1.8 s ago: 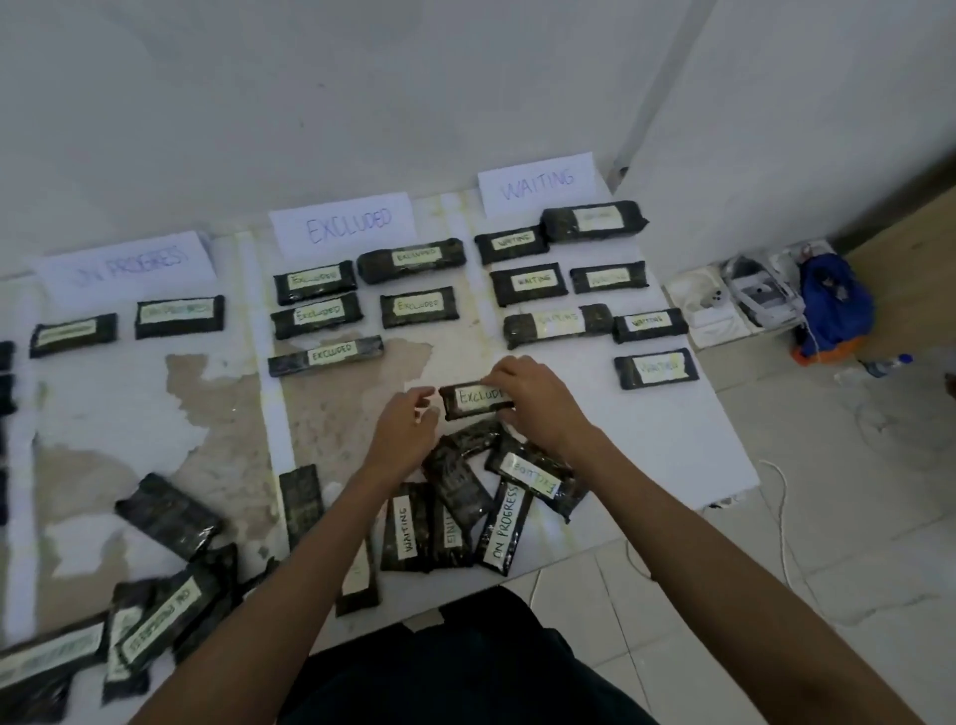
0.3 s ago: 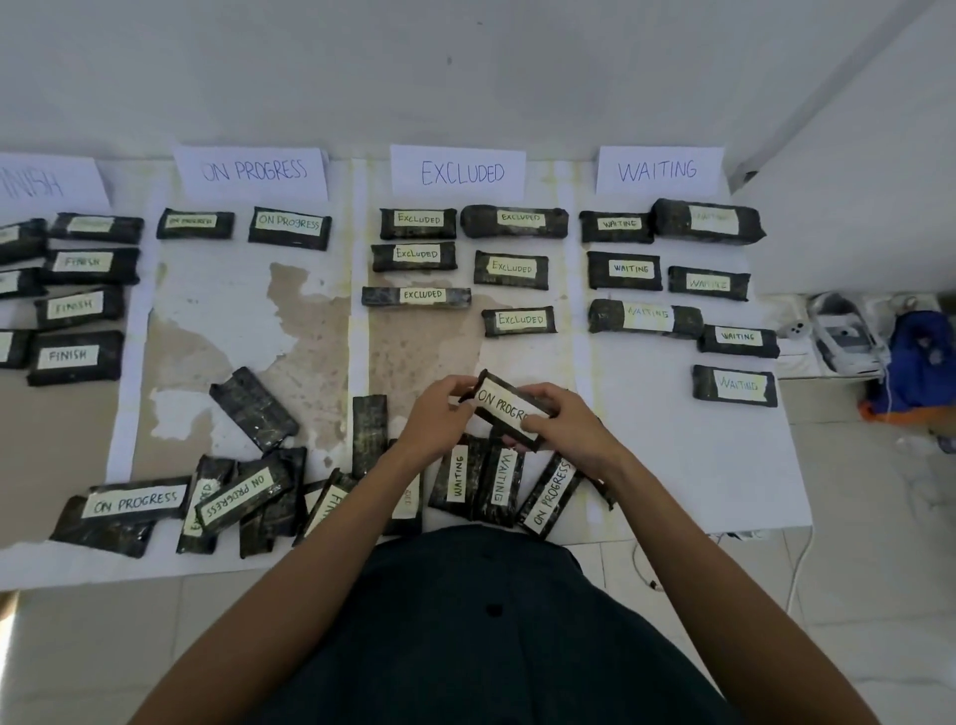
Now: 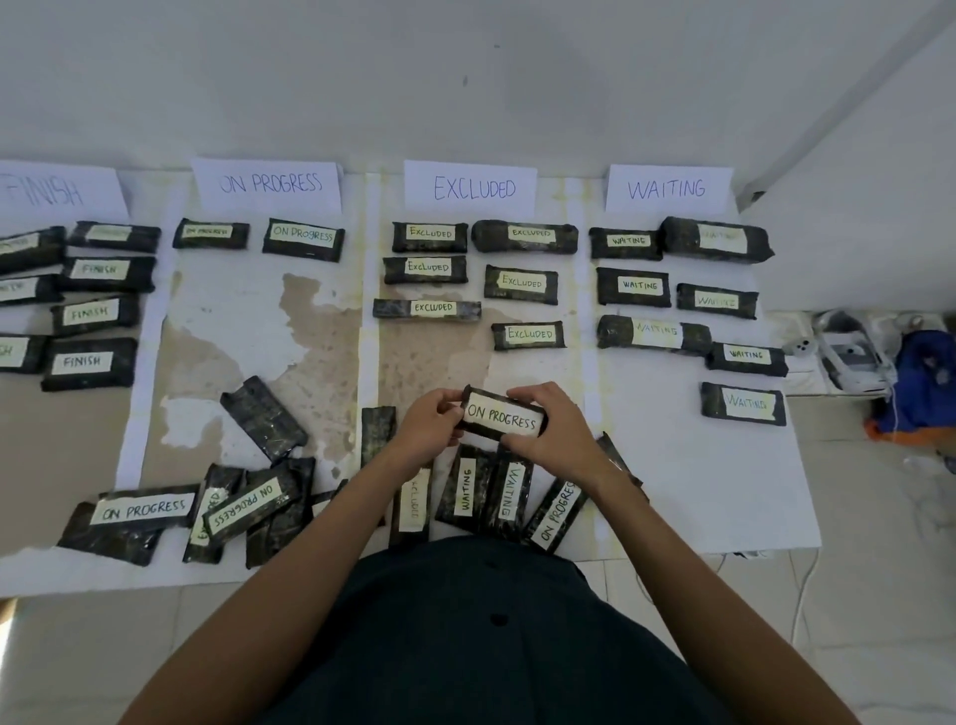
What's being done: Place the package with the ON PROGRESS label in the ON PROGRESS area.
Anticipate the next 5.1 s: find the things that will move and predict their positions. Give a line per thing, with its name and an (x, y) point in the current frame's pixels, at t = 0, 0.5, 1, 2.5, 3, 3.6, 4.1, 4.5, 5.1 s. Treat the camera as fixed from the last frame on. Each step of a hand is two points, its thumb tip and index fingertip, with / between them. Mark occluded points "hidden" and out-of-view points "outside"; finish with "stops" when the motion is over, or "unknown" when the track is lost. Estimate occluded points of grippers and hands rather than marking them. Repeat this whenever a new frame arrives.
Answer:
black package labeled ON PROGRESS: (500, 416) (404, 367) (303, 302) (305, 285) stops
black package labeled ON PROGRESS: (264, 417) (264, 417) (264, 417) (221, 395) (209, 328) (210, 284) stops
black package labeled ON PROGRESS: (249, 504) (249, 504) (249, 504) (249, 504) (249, 504) (249, 504) (246, 498) (242, 491) (281, 413)
left hand: (456, 405)/(464, 395) (355, 365)/(359, 350) (238, 330)/(232, 298) (196, 408)/(193, 378) (199, 348)/(202, 306) (201, 315)/(210, 275) (248, 488)/(260, 444) (271, 505)/(262, 449) (257, 423)/(247, 397)
right hand: (503, 438)/(510, 393) (412, 391)/(414, 346) (317, 313)/(315, 283) (218, 404)/(230, 385) (254, 379)/(274, 365) (291, 409)/(296, 374) (288, 432)/(289, 398) (309, 462)/(306, 430) (339, 425)/(341, 403)

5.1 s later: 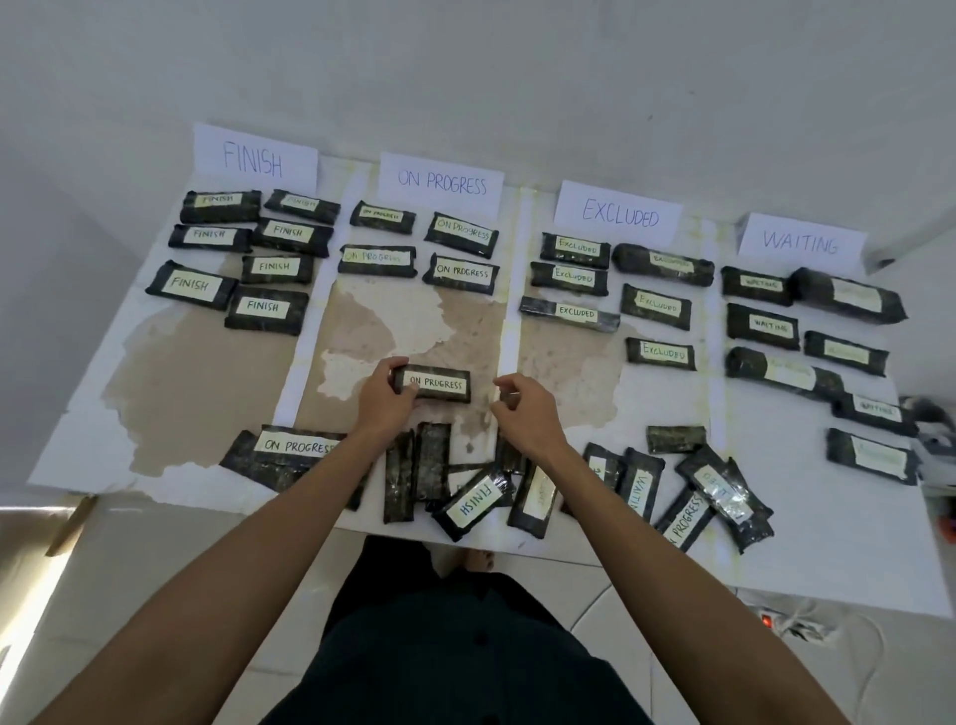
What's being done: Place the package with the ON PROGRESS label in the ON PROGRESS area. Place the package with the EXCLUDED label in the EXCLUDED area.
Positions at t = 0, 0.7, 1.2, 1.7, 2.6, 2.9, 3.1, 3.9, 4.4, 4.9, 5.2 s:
black package labeled ON PROGRESS: (433, 383) (459, 316) stops
slim black package labeled ON PROGRESS: (508, 439) (508, 439) (507, 427) (512, 411) (393, 354) (368, 307) (376, 295) stops
black package labeled EXCLUDED: (357, 462) (357, 462) (357, 462) (357, 462) (357, 462) (357, 462) (357, 462) (355, 464) (379, 429) (478, 410) (527, 388)
left hand: (414, 386)/(407, 362) (444, 321)/(433, 299) (464, 375)/(463, 340) (476, 421)/(475, 372) (363, 370)/(380, 334) (348, 326)/(362, 291) (356, 319)/(368, 280) (378, 441)/(368, 404) (387, 445)/(385, 399) (480, 428)/(483, 391) (524, 403)/(529, 375)
right hand: (496, 400)/(495, 381) (507, 407)/(500, 389) (486, 432)/(520, 401) (515, 414)/(509, 393) (419, 344)/(431, 343) (424, 369)/(431, 366) (422, 366)/(433, 363) (429, 405)/(429, 395) (445, 421)/(444, 409) (515, 407)/(513, 399) (592, 434)/(584, 425)

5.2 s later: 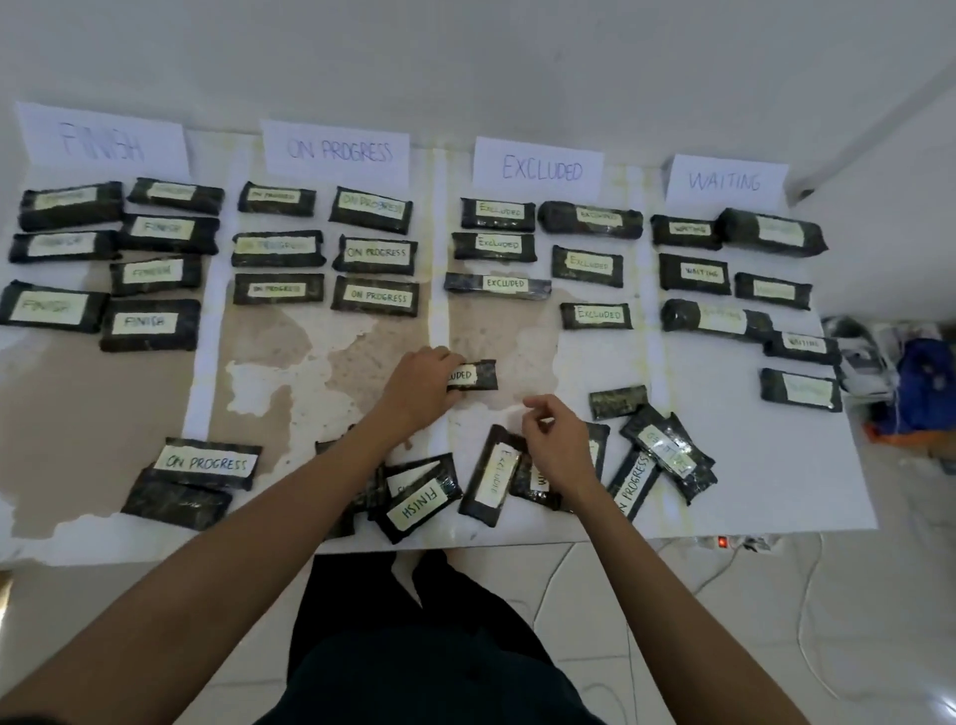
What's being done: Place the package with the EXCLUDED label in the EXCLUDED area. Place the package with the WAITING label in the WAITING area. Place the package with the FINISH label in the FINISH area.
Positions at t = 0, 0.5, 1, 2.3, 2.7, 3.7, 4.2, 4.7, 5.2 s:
black package labeled EXCLUDED: (457, 375) (492, 319) (482, 318) stops
black package labeled EXCLUDED: (493, 475) (493, 475) (495, 474) (500, 370) (498, 399) (483, 358) stops
black package labeled WAITING: (536, 469) (536, 469) (536, 469) (536, 469) (536, 469) (541, 455) (556, 452) (613, 438) (718, 372)
left hand: (458, 390)/(461, 358) (491, 334)/(493, 305) (505, 465)/(499, 418) (502, 394)/(511, 339) (460, 408)/(483, 375) (501, 429)/(510, 402) (521, 446)/(527, 436) (583, 418)/(589, 407) (631, 400)/(635, 380)
right hand: (531, 413)/(522, 404) (575, 429)/(568, 413) (523, 472)/(557, 428) (556, 445)/(566, 414) (538, 440)/(547, 411) (537, 465)/(551, 414) (564, 454)/(596, 398) (633, 456)/(625, 407) (740, 382)/(730, 350)

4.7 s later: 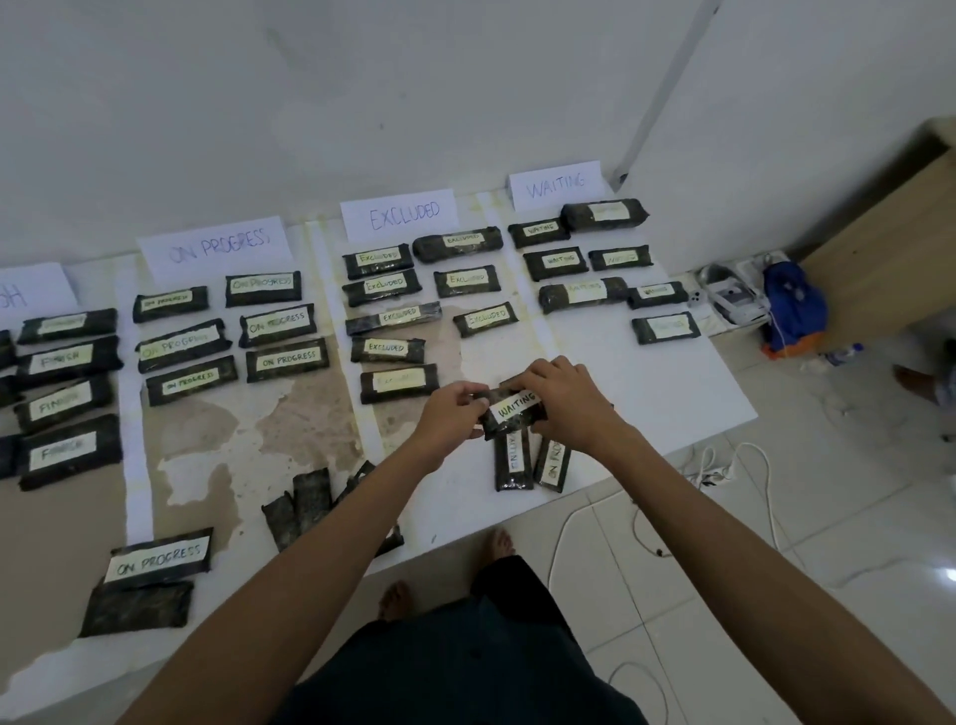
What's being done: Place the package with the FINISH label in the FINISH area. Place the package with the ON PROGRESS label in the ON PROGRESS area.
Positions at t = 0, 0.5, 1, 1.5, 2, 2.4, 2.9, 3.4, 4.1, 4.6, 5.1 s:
black package labeled WAITING: (514, 408) (594, 334) (586, 336) stops
small black package labeled FINISH: (525, 382) (525, 382) (526, 384) (516, 387) (493, 400) (357, 426) (106, 493) (63, 500) stops
black package labeled ON PROGRESS: (158, 559) (158, 559) (158, 559) (158, 559) (158, 559) (158, 559) (158, 559) (158, 559) (168, 555) (209, 425) (212, 423)
left hand: (484, 400)/(488, 390) (530, 377)/(530, 360) (534, 391)/(525, 370) (502, 393)/(514, 383) (475, 393)/(479, 383) (308, 450)/(294, 436) (27, 580)/(6, 557) (21, 573)/outside (108, 585)/(90, 562) (156, 489)/(150, 454) (97, 586)/(98, 560)
right hand: (533, 417)/(514, 380) (612, 335)/(596, 314) (574, 372)/(563, 340) (577, 425)/(564, 387) (512, 408)/(489, 382) (374, 437)/(360, 406) (127, 508)/(120, 476) (81, 515)/(72, 485) (192, 566)/(161, 531) (234, 428)/(202, 417) (139, 603)/(138, 571)

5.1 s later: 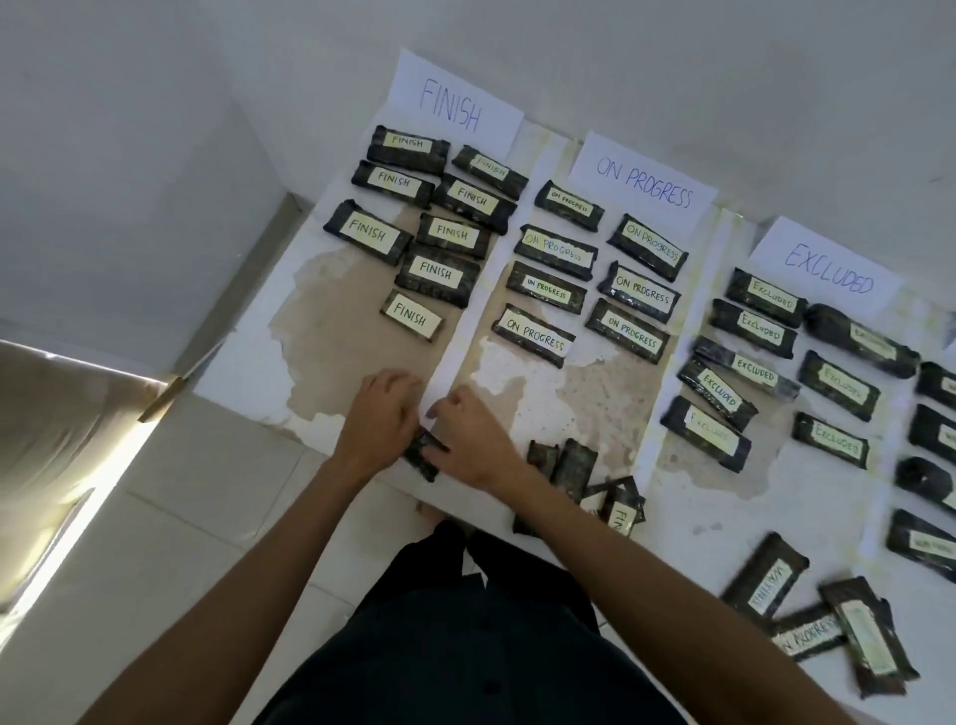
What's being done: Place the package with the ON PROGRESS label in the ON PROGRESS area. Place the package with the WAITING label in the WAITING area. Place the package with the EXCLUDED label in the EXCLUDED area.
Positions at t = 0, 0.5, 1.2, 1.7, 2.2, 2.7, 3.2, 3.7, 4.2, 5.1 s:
black package labeled WAITING: (415, 447) (419, 421) (453, 402) (630, 441) (837, 525) (948, 597) (937, 603) stops
black package labeled EXCLUDED: (866, 635) (866, 635) (866, 635) (866, 635) (862, 636) (858, 637) (853, 638) (871, 616) (837, 574) (817, 499)
left hand: (408, 406)/(413, 383) (369, 415)/(384, 394) (467, 410)/(446, 372) (638, 465)/(637, 413) (842, 549)/(853, 506) (951, 614)/outside (936, 617)/(949, 586) (866, 621)/(847, 588) (826, 551)/(846, 544) (782, 510)/(822, 501)
right hand: (426, 446)/(434, 417) (441, 425)/(430, 416) (458, 428)/(463, 408) (653, 481)/(650, 461) (826, 608)/(844, 591) (842, 649)/(861, 602) (845, 675)/(872, 631) (867, 650)/(903, 625) (855, 615)/(917, 556) (838, 536)/(843, 495)

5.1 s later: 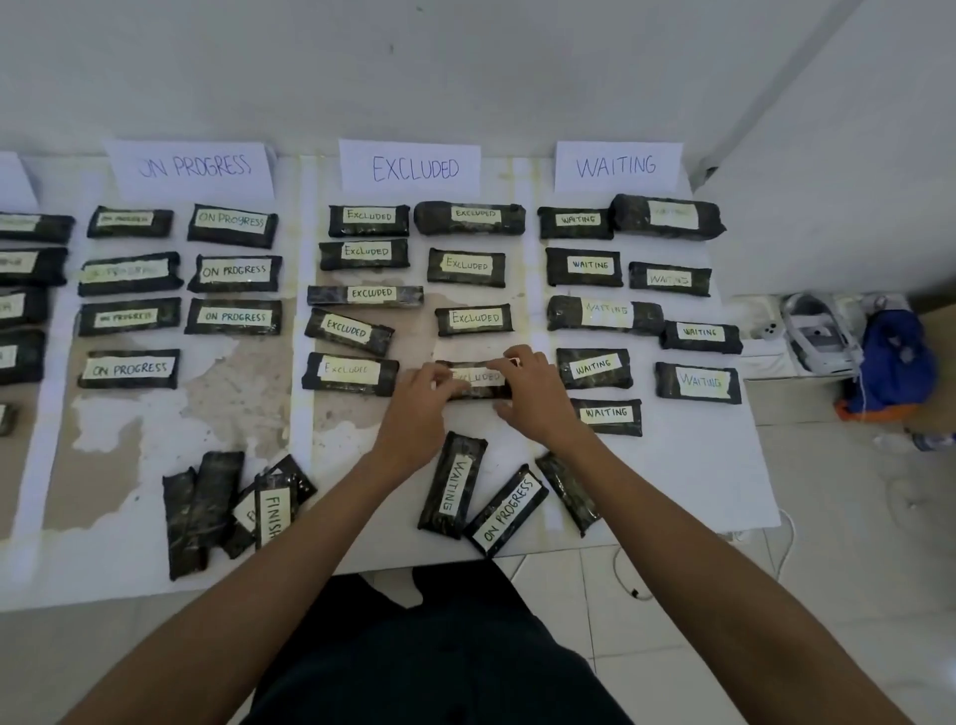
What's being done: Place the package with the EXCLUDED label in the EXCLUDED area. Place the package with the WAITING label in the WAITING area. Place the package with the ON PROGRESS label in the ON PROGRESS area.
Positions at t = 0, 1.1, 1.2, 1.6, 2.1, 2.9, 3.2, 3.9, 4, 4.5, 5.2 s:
black package labeled WAITING: (453, 484) (501, 433) (534, 429) (650, 416) (681, 426) (689, 429) stops
black package labeled EXCLUDED: (571, 490) (571, 490) (571, 490) (571, 490) (571, 490) (592, 479) (562, 470) (386, 449) (366, 442) (372, 415) (328, 414)
black package labeled ON PROGRESS: (506, 510) (506, 510) (506, 510) (506, 510) (506, 510) (506, 510) (506, 510) (506, 510) (506, 510) (492, 490) (339, 431)
left hand: (424, 411)/(460, 382) (455, 447)/(467, 406) (482, 442)/(496, 403) (541, 460)/(566, 433) (547, 502)/(564, 465) (468, 505)/(497, 477) (482, 491)/(496, 464) (402, 472)/(391, 411) (381, 469)/(382, 419) (383, 442)/(388, 393) (237, 466)/(240, 430)
right hand: (499, 404)/(492, 365) (482, 471)/(513, 411) (522, 450)/(544, 407) (649, 454)/(654, 407) (696, 456)/(682, 422) (605, 498)/(598, 477) (578, 498)/(577, 469) (424, 493)/(430, 464) (465, 479)/(454, 455) (526, 501)/(497, 471) (349, 459)/(348, 412)

